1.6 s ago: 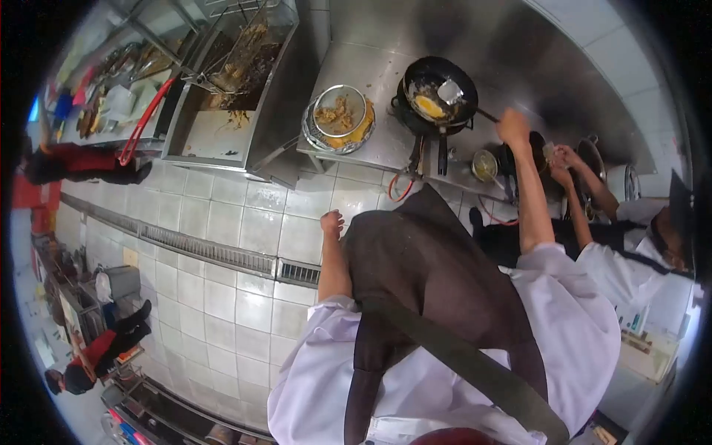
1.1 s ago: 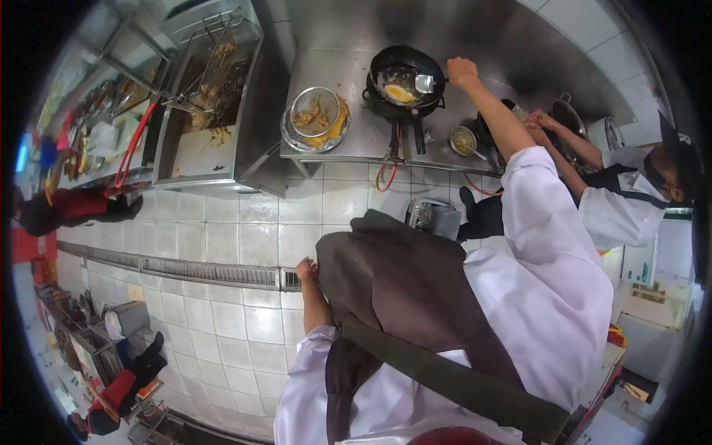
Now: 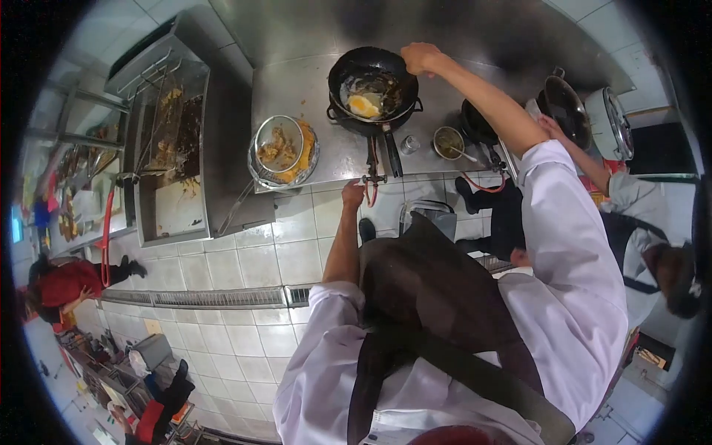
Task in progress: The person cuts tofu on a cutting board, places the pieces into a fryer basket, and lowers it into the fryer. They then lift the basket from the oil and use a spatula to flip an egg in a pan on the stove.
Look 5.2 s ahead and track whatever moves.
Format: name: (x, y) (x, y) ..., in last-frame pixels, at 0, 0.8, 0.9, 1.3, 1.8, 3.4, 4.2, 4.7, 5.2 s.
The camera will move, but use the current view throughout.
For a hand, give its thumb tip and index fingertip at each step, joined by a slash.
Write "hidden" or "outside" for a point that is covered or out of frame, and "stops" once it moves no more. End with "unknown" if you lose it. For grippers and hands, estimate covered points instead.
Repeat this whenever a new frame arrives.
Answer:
metal spatula with dark handle: (398, 82) (384, 86) (385, 85) (370, 80) (350, 71) (401, 107) (395, 96) stops
fried egg: (363, 106) (363, 106) (363, 106) (349, 93) (343, 89) (352, 93) stops
left hand: (363, 182)/(359, 177) (326, 229)/(326, 227) (320, 237)/(320, 234) (306, 276)/(308, 274) (309, 283)/(311, 281) (374, 172)/(373, 171) (317, 294)/(314, 292) (336, 339)/(333, 336) (333, 341)/(331, 338)
right hand: (419, 62)/(420, 65) (409, 59)/(411, 62) (408, 57)/(409, 60) (397, 56)/(399, 59) (372, 42)/(367, 39) (403, 136)/(407, 125) (365, 183)/(362, 171) (359, 190)/(361, 174) (360, 197)/(363, 181)

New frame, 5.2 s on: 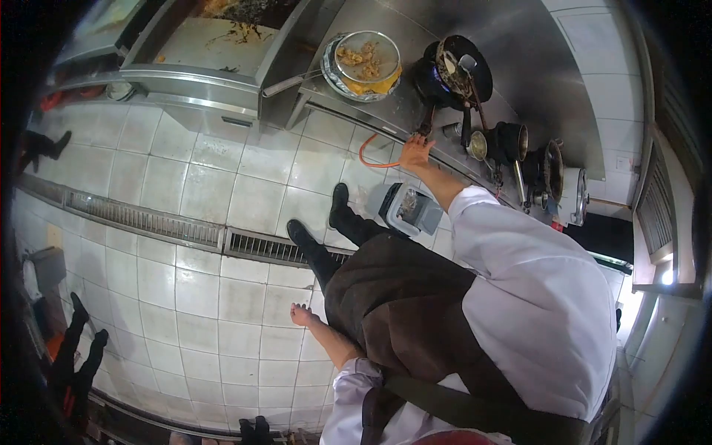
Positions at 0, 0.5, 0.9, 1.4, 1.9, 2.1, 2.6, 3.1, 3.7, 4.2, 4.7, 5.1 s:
left hand: (296, 303)/(292, 299) (293, 307)/(289, 304) (288, 311)/(287, 308) (226, 303)/(227, 300) (142, 235)/(146, 236) (124, 192)/(127, 191) (116, 134)/(119, 136) (112, 126)/(114, 127) (118, 140)/(122, 139) (123, 220)/(125, 217) (125, 236)/(126, 232) (123, 233)/(124, 228)
right hand: (407, 148)/(414, 136) (404, 145)/(413, 130) (402, 147)/(411, 134) (405, 144)/(415, 131) (361, 135)/(373, 131) (322, 138)/(330, 140) (285, 168)/(289, 176) (283, 156)/(284, 155) (304, 151)/(310, 159) (403, 138)/(414, 136) (396, 137)/(414, 138) (394, 130)/(420, 132)

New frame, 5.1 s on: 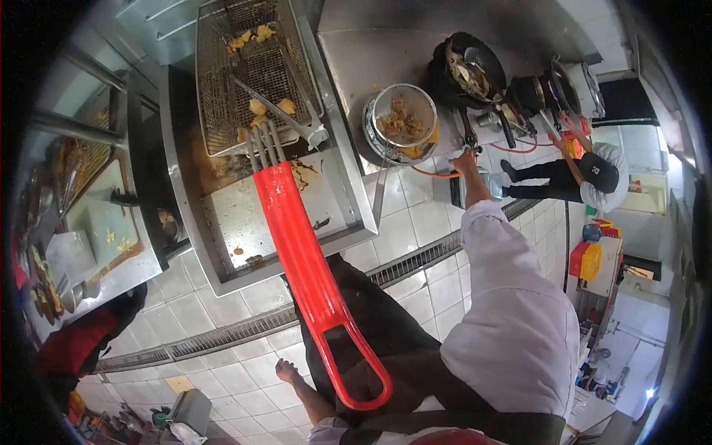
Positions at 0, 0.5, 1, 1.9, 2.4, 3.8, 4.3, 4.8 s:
metal tongs: (284, 111) (284, 111) (275, 102) (264, 89) (239, 82) (252, 110) (248, 100) (255, 100)
left hand: (286, 360)/(281, 356) (287, 360)/(282, 354) (281, 353)/(278, 349) (191, 302)/(193, 300) (189, 295)/(194, 292) unknown
right hand: (448, 156)/(467, 144) (449, 156)/(467, 144) (446, 157)/(461, 146) (313, 98)/(329, 88) (292, 96)/(315, 86) (309, 107)/(321, 101) (308, 110)/(324, 108) (321, 120)/(335, 106)

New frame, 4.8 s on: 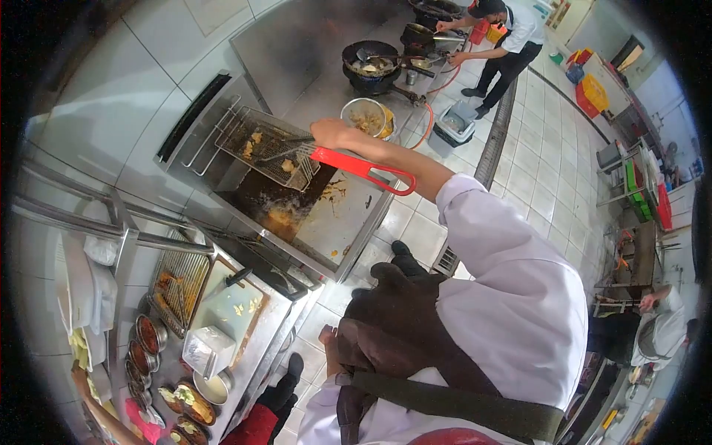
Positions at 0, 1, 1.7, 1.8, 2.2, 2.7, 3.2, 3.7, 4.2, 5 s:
metal tongs: (287, 149) (278, 144) (294, 137) (295, 137) (293, 139) (289, 137) (279, 133) (287, 184) (288, 193) (292, 229)
left hand: (323, 323)/(324, 320) (331, 324)/(332, 322) (332, 337)/(334, 336) (333, 337)/(335, 337) (332, 338)/(333, 338) (332, 343)/(333, 343) (328, 356)/(329, 357) (332, 391)/(330, 393) (317, 377)/(313, 377) (300, 363)/(301, 362)
right hand: (318, 138)/(318, 131) (314, 139)/(328, 138) (334, 136)/(337, 135) (335, 135)/(336, 135) (336, 135)/(336, 132) (332, 129)/(336, 124) (316, 126)/(318, 112) (314, 186)/(318, 178) (302, 179)/(312, 171) (309, 231)/(314, 222)

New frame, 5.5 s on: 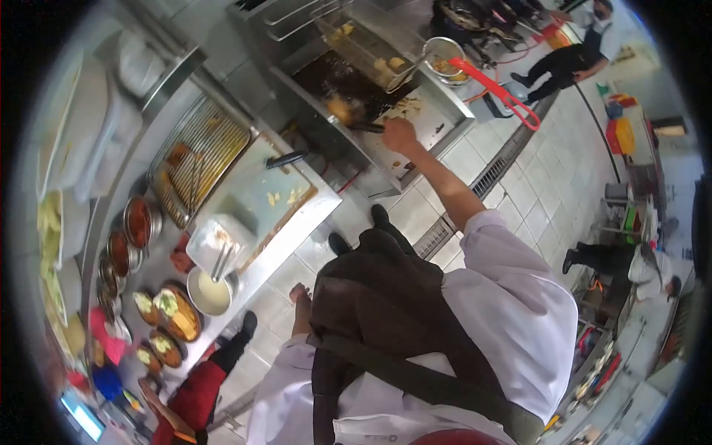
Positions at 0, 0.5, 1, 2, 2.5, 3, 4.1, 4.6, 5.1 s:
metal tongs: (367, 127) (368, 122) (365, 119) (385, 127) (381, 54) hidden hidden hidden hidden
left hand: (300, 281)/(301, 282) (297, 285)/(299, 285) (297, 280)/(298, 279) (292, 285)/(293, 285) (299, 284)/(300, 284) (304, 293)/(307, 293) (424, 273)/(419, 271) (452, 251)/(454, 253) (481, 198)/(477, 194)
right hand: (388, 130)/(387, 122) (395, 132)/(399, 122) (390, 130)/(394, 119) (405, 140)/(409, 129) (404, 61)/(414, 50) (392, 66)/(402, 60) (518, 188)/(513, 183) (538, 171)/(536, 168) (539, 138)/(536, 138)

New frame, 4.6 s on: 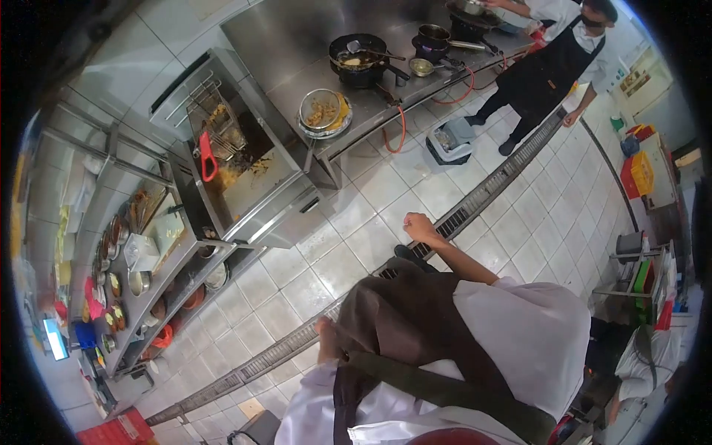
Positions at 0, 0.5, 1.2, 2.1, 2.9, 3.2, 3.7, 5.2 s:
metal spatula with dark handle: (376, 52) (376, 52) (376, 52) (378, 40) (358, 42) (369, 43) (355, 45) (359, 35)
fried egg: (352, 62) (352, 62) (352, 62) (352, 62) (345, 52) (347, 49) (344, 48) (350, 41)
left hand: (322, 308)/(327, 311) (339, 257)/(336, 252) (345, 286)/(343, 289) (356, 248)/(356, 250) (366, 256)/(368, 263) (370, 258)/(374, 262) (366, 244)/(369, 250) (367, 248)/(371, 251)
right hand: (405, 224)/(406, 220) (422, 181)/(423, 180) (418, 114)/(422, 112) (386, 32)/(390, 32) (360, 20)/(362, 20) (361, 19)/(362, 19) (353, 18)/(356, 19) (354, 13)/(355, 13)

